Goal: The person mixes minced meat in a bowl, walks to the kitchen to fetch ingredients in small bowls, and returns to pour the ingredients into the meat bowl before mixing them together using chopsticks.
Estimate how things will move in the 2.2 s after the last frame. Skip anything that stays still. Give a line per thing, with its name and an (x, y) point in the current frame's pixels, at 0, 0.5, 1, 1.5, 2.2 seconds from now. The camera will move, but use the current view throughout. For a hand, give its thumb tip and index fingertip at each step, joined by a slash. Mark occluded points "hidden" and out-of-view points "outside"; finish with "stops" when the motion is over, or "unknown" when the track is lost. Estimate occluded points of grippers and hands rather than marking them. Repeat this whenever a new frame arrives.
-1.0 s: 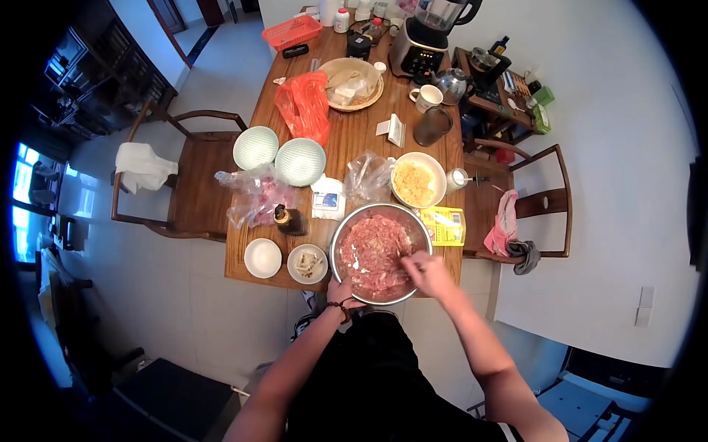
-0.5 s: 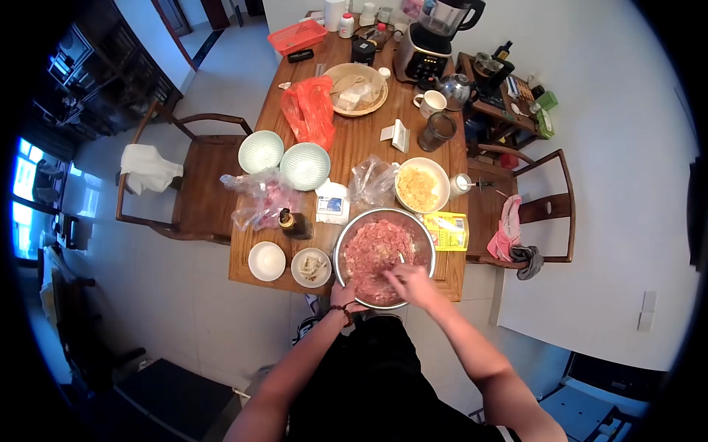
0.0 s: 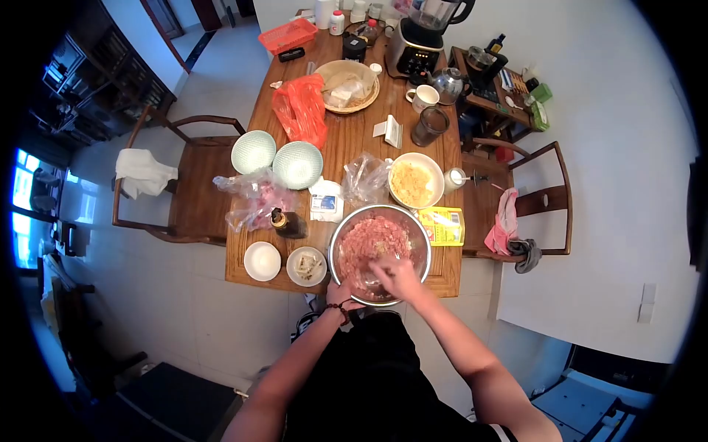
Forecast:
dark chopsticks: (370, 265) (388, 243) (406, 239) (394, 256) (400, 236)
right hand: (374, 266)/(376, 268) (394, 240)/(394, 241) (410, 239)/(410, 243) (399, 253)/(399, 256) (406, 238)/(406, 239)

